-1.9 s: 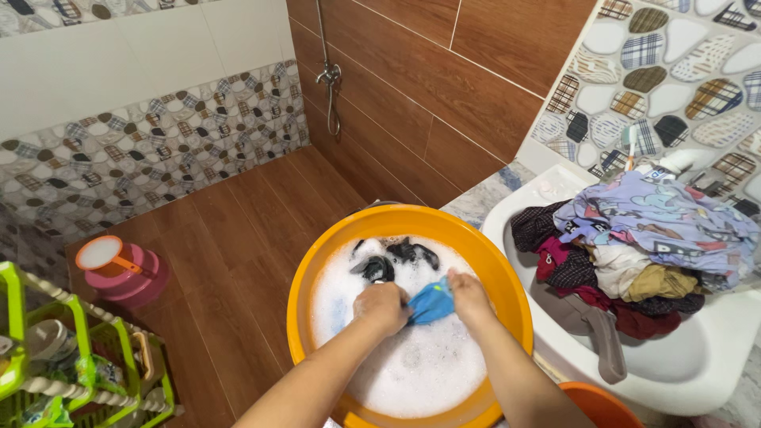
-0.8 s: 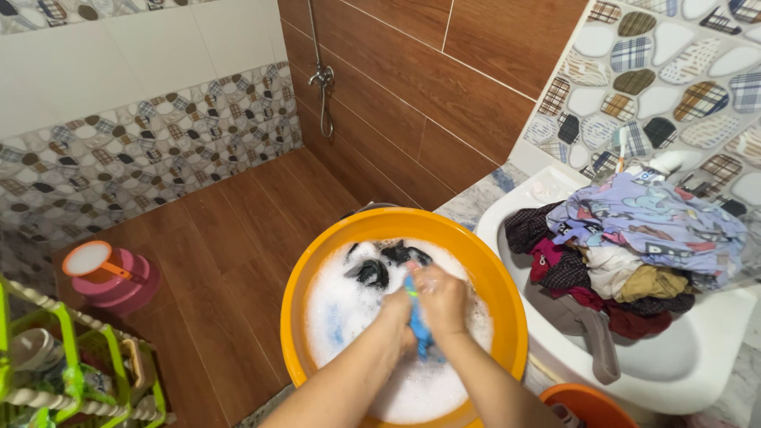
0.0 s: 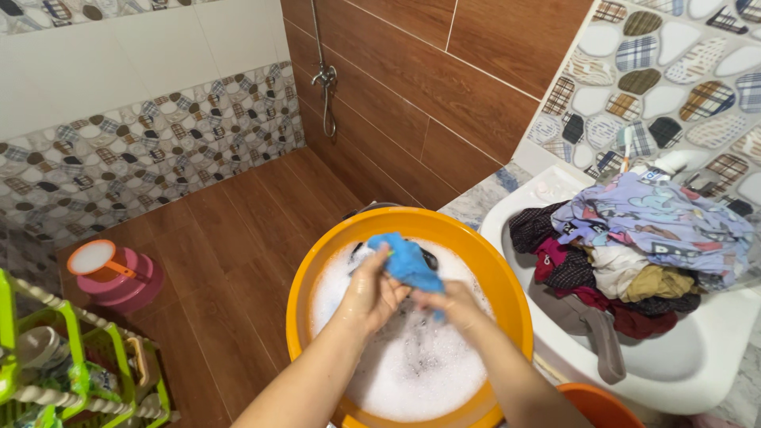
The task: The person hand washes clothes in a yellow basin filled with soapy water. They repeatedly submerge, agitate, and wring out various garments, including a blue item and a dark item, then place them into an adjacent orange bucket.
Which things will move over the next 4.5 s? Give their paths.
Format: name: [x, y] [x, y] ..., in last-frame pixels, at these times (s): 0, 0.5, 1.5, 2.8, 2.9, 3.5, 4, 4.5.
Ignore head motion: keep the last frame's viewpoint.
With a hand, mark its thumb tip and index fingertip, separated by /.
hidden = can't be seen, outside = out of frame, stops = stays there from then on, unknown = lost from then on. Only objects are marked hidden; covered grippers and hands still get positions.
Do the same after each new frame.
blue sock with yellow-green markings: [407, 264] [411, 312] [413, 311] [411, 314] [413, 322] [400, 310] [404, 293] [403, 299]
left hand: [383, 242]/[402, 249] [409, 279]/[430, 290] [362, 352]/[351, 341] [400, 265]/[422, 283] [412, 272]/[423, 295] [385, 309]/[376, 297] [394, 285]/[410, 298] [411, 273]/[426, 279]
right hand: [420, 292]/[418, 295] [397, 272]/[410, 287] [447, 309]/[445, 305] [403, 284]/[409, 287] [424, 278]/[431, 278] [412, 334]/[418, 301] [383, 286]/[386, 284] [391, 262]/[407, 278]

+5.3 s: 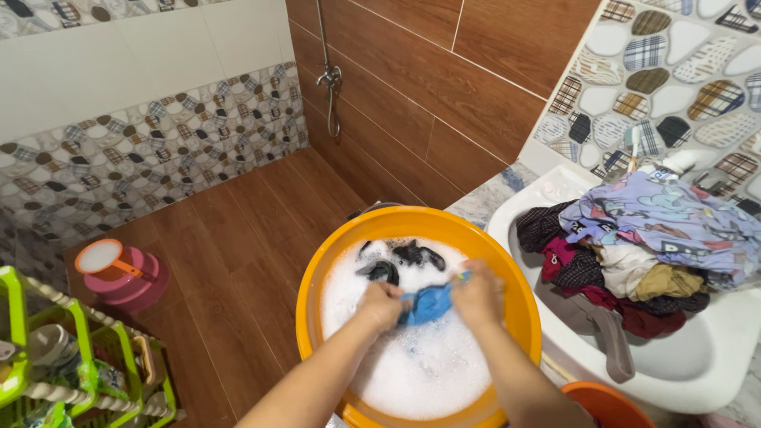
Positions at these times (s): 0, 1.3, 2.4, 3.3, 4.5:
blue sock with yellow-green markings: [428, 304] [412, 293] [428, 296] [418, 300] [433, 310]
left hand: [416, 297]/[406, 298] [422, 271]/[432, 281] [403, 307]/[408, 292] [414, 273]/[425, 280] [425, 314]/[418, 311]
right hand: [452, 278]/[465, 269] [408, 269]/[419, 283] [446, 305]/[465, 283] [422, 276]/[424, 290] [449, 279]/[461, 292]

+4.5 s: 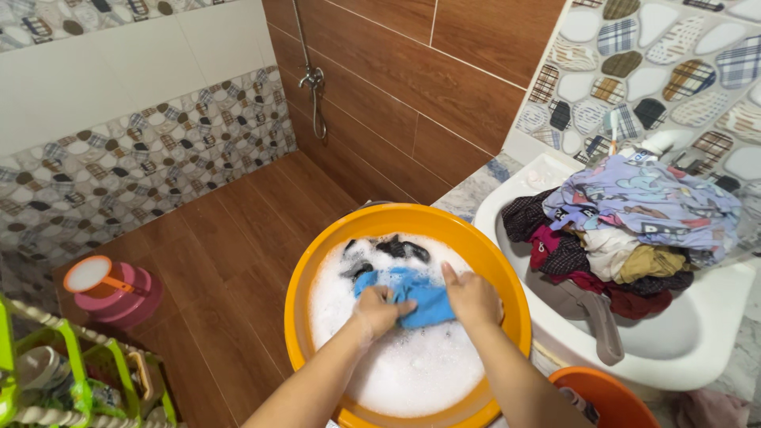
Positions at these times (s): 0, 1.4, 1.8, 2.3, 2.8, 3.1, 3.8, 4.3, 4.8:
blue sock with yellow-green markings: [422, 302] [404, 295] [407, 289] [406, 303] [409, 299] [415, 286] [417, 296] [410, 313] [413, 302]
left hand: [415, 307]/[408, 305] [405, 270]/[426, 281] [405, 266]/[420, 271] [396, 264]/[408, 287] [382, 287]/[385, 287] [406, 277]/[415, 292] [414, 278]/[421, 282] [395, 310]/[379, 306] [387, 280]/[413, 289]
right hand: [436, 270]/[449, 283] [398, 262]/[408, 279] [402, 270]/[402, 269] [410, 287]/[411, 291] [448, 311]/[445, 304] [432, 256]/[427, 255] [422, 265]/[413, 282] [434, 323]/[439, 304] [441, 258]/[423, 267]

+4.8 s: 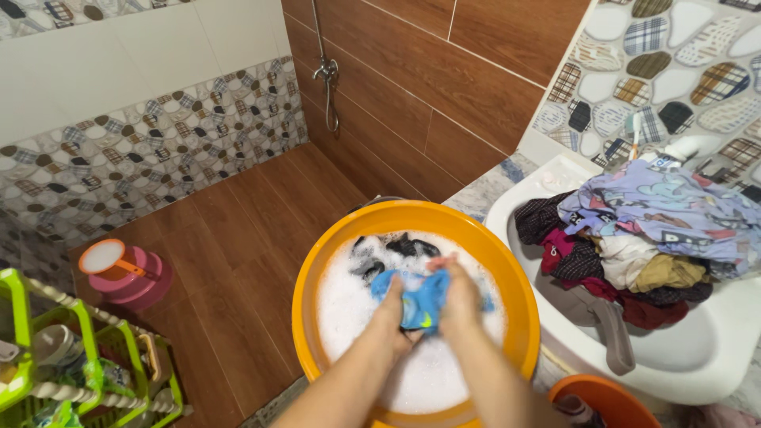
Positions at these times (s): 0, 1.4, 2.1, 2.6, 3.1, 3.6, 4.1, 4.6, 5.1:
blue sock with yellow-green markings: [422, 302] [412, 319] [403, 306] [420, 317] [412, 304] [434, 290] [426, 308] [423, 312] [407, 298]
left hand: [396, 278]/[422, 289] [396, 328]/[385, 315] [413, 270]/[430, 281] [422, 276]/[436, 289] [398, 306]/[384, 302] [397, 289]/[412, 291] [418, 283]/[438, 287] [422, 279]/[435, 287] [391, 304]/[388, 295]
right hand: [453, 259]/[435, 268] [417, 352]/[418, 318] [399, 283]/[402, 289] [418, 270]/[419, 280] [453, 324]/[445, 295] [484, 259]/[472, 253] [419, 259]/[427, 274] [418, 262]/[430, 283] [431, 324]/[421, 294]

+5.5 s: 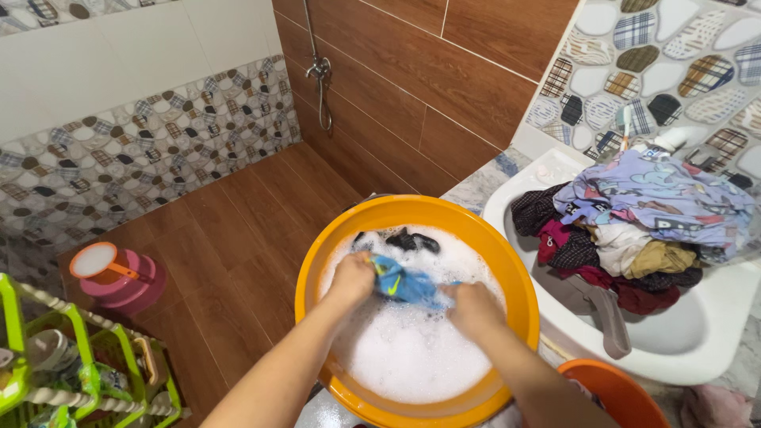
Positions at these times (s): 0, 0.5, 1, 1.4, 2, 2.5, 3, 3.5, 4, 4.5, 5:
blue sock with yellow-green markings: [407, 285] [409, 297] [417, 301] [422, 278] [435, 287] [429, 293] [429, 287] [422, 285] [421, 284] [425, 277] [421, 273]
left hand: [372, 264]/[383, 265] [400, 264]/[419, 271] [402, 259]/[418, 275] [412, 257]/[419, 270] [421, 279]/[419, 273] [414, 292]/[411, 279] [426, 297]/[422, 288] [410, 285]/[404, 269] [409, 288]/[405, 285] [414, 278]/[416, 264] [406, 266]/[395, 257]
right hand: [451, 316]/[439, 292] [415, 262]/[406, 272] [422, 263]/[421, 268] [431, 280]/[428, 288] [435, 297]/[435, 294] [445, 295]/[434, 295] [448, 292]/[438, 289] [423, 290]/[436, 283] [427, 285]/[419, 283] [432, 286]/[440, 285] [422, 283]/[415, 283]

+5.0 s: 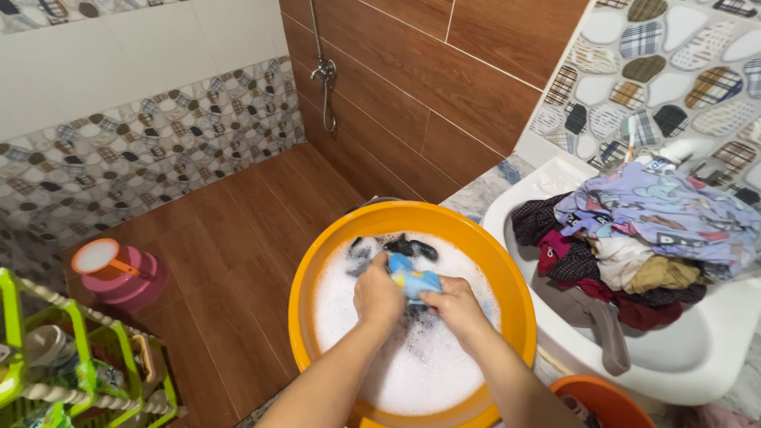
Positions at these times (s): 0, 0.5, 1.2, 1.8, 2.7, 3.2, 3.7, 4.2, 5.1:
blue sock with yellow-green markings: [415, 284] [427, 288] [445, 250] [453, 258] [432, 306] [406, 312] [422, 305] [427, 308] [415, 297]
left hand: [401, 278]/[389, 267] [421, 275]/[430, 292] [376, 247]/[387, 257] [399, 252]/[415, 260] [427, 279]/[438, 284] [399, 322]/[393, 315] [398, 280]/[409, 283] [427, 284]/[440, 287] [380, 280]/[380, 288]
right hand: [415, 295]/[409, 295] [445, 255]/[425, 272] [530, 230]/[514, 234] [503, 234]/[488, 236] [428, 255]/[438, 259] [421, 331]/[425, 311] [449, 278]/[449, 277] [423, 239]/[437, 268] [446, 311]/[451, 302]

